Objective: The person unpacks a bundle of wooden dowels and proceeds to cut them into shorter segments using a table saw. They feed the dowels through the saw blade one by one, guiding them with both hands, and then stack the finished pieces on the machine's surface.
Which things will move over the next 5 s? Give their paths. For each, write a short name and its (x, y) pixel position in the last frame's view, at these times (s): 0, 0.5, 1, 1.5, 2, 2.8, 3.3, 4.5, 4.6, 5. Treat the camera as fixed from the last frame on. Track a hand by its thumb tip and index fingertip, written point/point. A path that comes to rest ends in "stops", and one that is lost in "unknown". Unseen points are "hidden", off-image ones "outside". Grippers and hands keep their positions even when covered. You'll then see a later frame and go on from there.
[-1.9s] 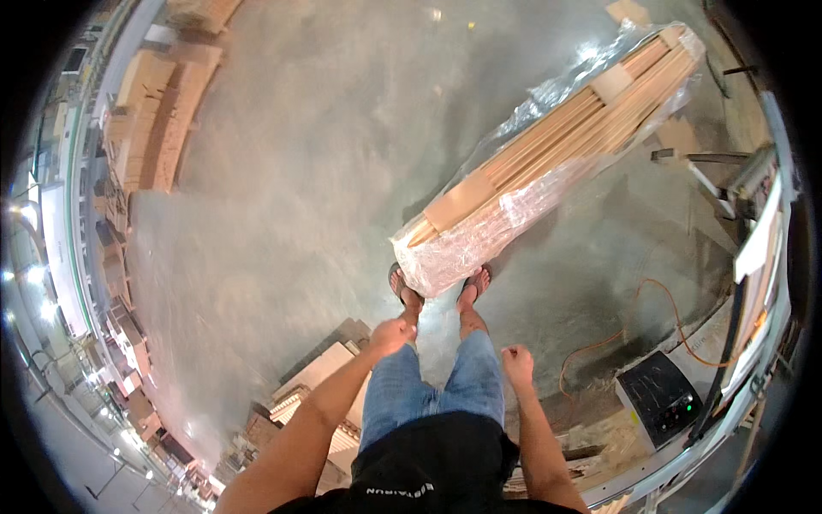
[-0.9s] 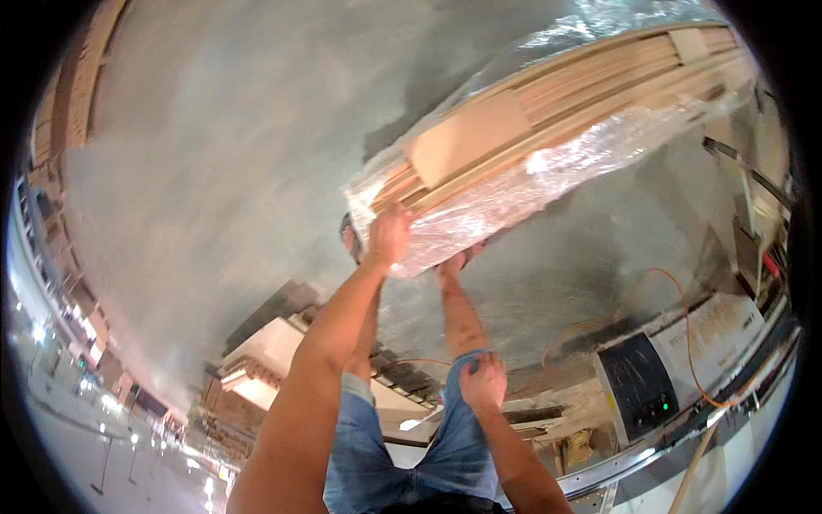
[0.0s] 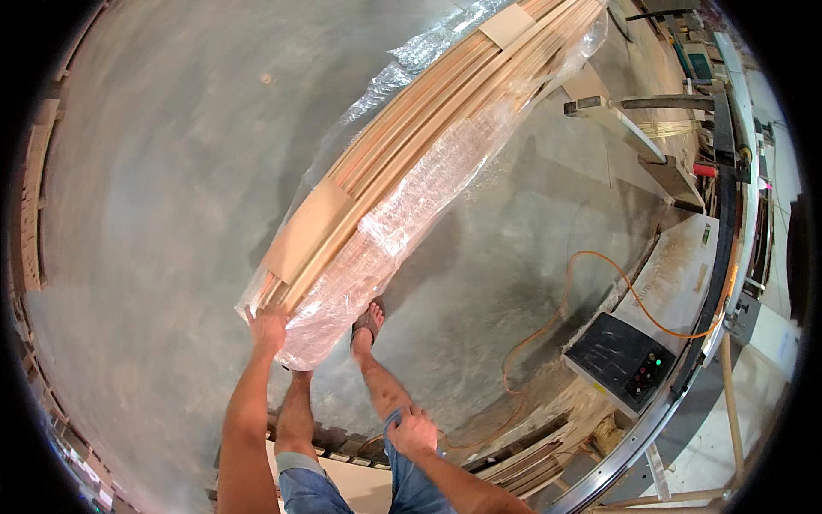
long wooden dowel: (414, 144) (374, 119) (394, 227) (313, 416) outside (632, 492) (617, 454) (706, 359) (707, 349) (722, 329)
left hand: (284, 319)/(279, 309) (243, 278)/(232, 276) (244, 442)/(233, 437) outside (183, 511)/(159, 484) outside/(348, 509) (298, 489)/(272, 462) (714, 381)/(719, 367) (719, 374)/(724, 359) (749, 294)/(750, 289)
right hand: (396, 422)/(405, 412) (396, 424)/(406, 412) (376, 411)/(387, 408) (283, 378)/(274, 377) outside outside (629, 483)/(629, 474) (691, 390)/(689, 383) (687, 392)/(685, 386) (688, 385)/(687, 381)

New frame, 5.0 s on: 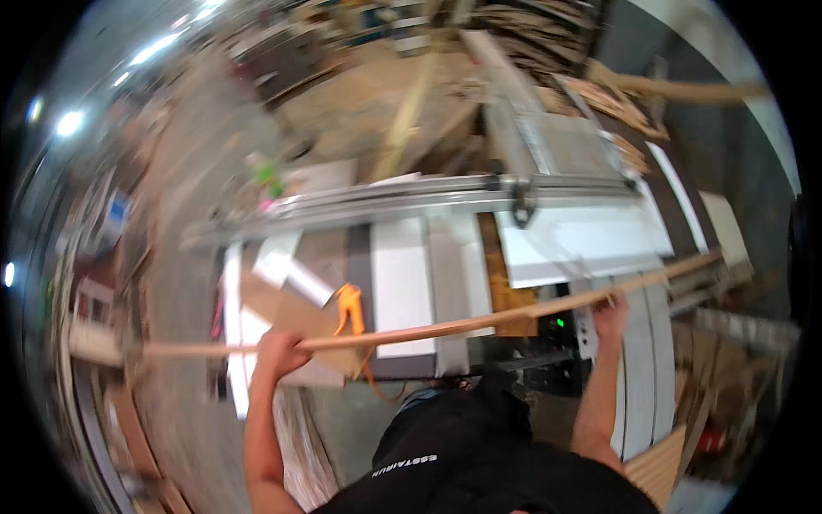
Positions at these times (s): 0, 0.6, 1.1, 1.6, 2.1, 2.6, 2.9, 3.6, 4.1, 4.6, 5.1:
long wooden dowel: (417, 333) (471, 308) (510, 294) (519, 281) (511, 259) (506, 251) (514, 248) (516, 237) (512, 220) (515, 223) (522, 220)
metal flip stop: (523, 202) (523, 202) (523, 202) (523, 202) (523, 202) (509, 174) (504, 157) stops
left hand: (308, 350)/(301, 348) (424, 324)/(420, 306) (447, 324)/(445, 297) (407, 306)/(398, 295) (490, 252)/(482, 228) (500, 166)/(492, 159) (546, 216)/(542, 189) (521, 245)/(522, 221) (514, 227)/(521, 204) (552, 222)/(552, 193) (553, 222)/(549, 194)
right hand: (619, 291)/(610, 293) (451, 315)/(445, 322) (557, 271)/(557, 271) (585, 277)/(593, 258) (565, 254)/(574, 248) (562, 252)/(576, 237) (562, 249)/(579, 231) (568, 237)/(577, 224) (597, 223)/(607, 221) (615, 214)/(621, 218) (615, 213)/(621, 216)

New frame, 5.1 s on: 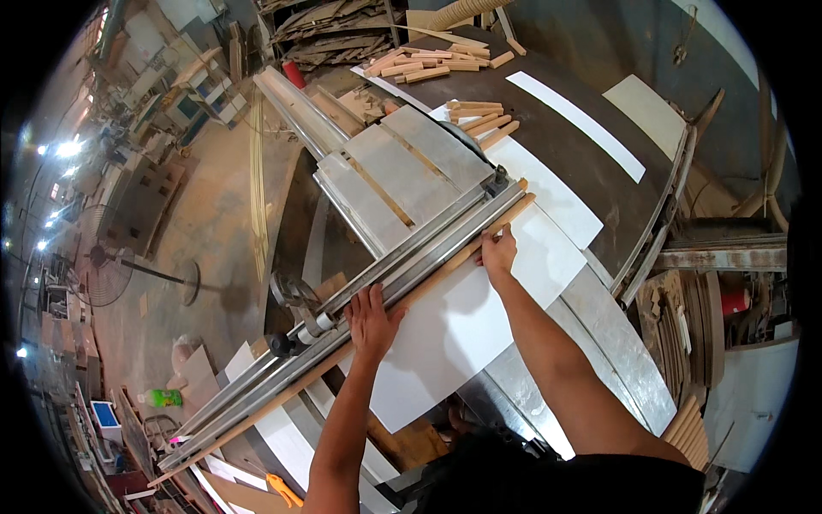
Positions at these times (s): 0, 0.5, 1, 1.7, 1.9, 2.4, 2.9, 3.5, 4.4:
right hand: (485, 231)/(498, 224) (486, 232)/(501, 222) (485, 231)/(501, 222) (488, 224)/(508, 216) (489, 225)/(510, 216) (484, 225)/(507, 216) (481, 225)/(505, 216) (480, 226)/(501, 217) (473, 220)/(493, 210)

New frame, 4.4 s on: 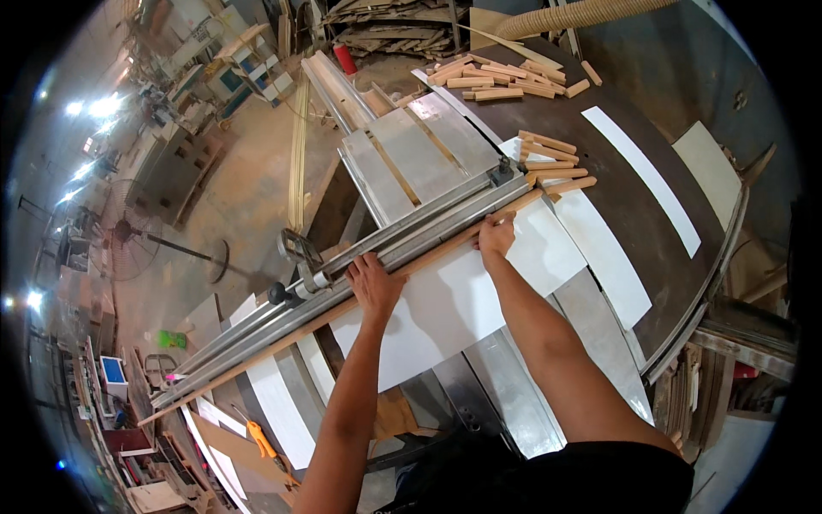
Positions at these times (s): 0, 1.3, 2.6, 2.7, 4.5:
long wooden dowel: (347, 306) (317, 329) (310, 388) (305, 396) hidden
sliding saw table with aluminium fence: (334, 312) (320, 327) stops
left hand: (402, 278)/(376, 261) (408, 272)/(388, 256) (305, 390)/(295, 403) (296, 394)/(293, 409) unknown
right hand: (489, 217)/(512, 211) (506, 215)/(513, 217) (553, 298)/(560, 303) (560, 309)/(569, 314) unknown

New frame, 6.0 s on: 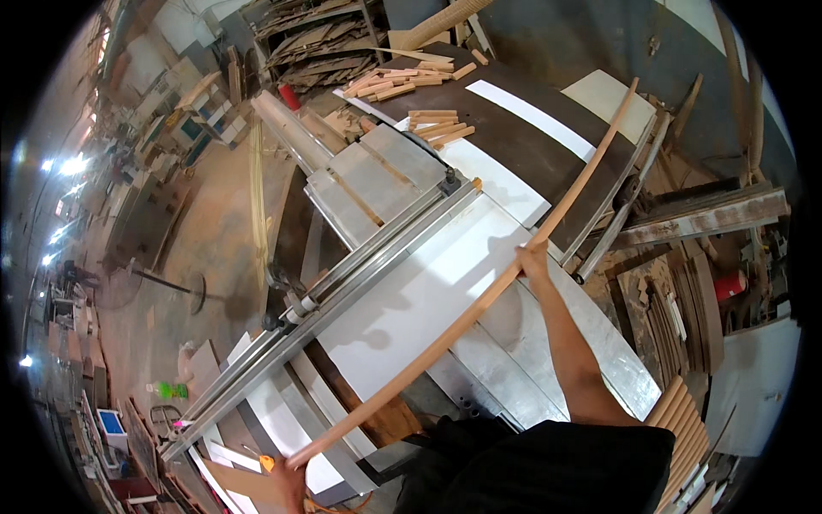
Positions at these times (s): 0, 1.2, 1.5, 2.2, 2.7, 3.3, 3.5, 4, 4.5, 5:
long wooden dowel: (514, 271) (508, 173) (507, 171) (510, 173) (476, 198) (489, 186) (482, 197) (479, 201) (485, 193) (485, 191)
metal flip stop: (281, 285) (273, 287) (299, 335) (309, 332) stops
left hand: (302, 461)/(290, 465) (272, 300)/(265, 303) (329, 358)/(317, 353) (397, 292)/(386, 271) (417, 265)/(391, 237) (414, 264)/(392, 239) (413, 264)/(393, 240) (415, 265)/(398, 238) (446, 243)/(413, 223) (441, 241)/(413, 220)
right hand: (514, 244)/(525, 243) (446, 223)/(476, 211) (443, 226)/(474, 212) (426, 247)/(453, 231) (446, 250)/(461, 230) (515, 174)/(516, 163) (519, 177)/(515, 165) (523, 175)/(520, 163) (517, 179)/(515, 169) (514, 178)/(512, 166)

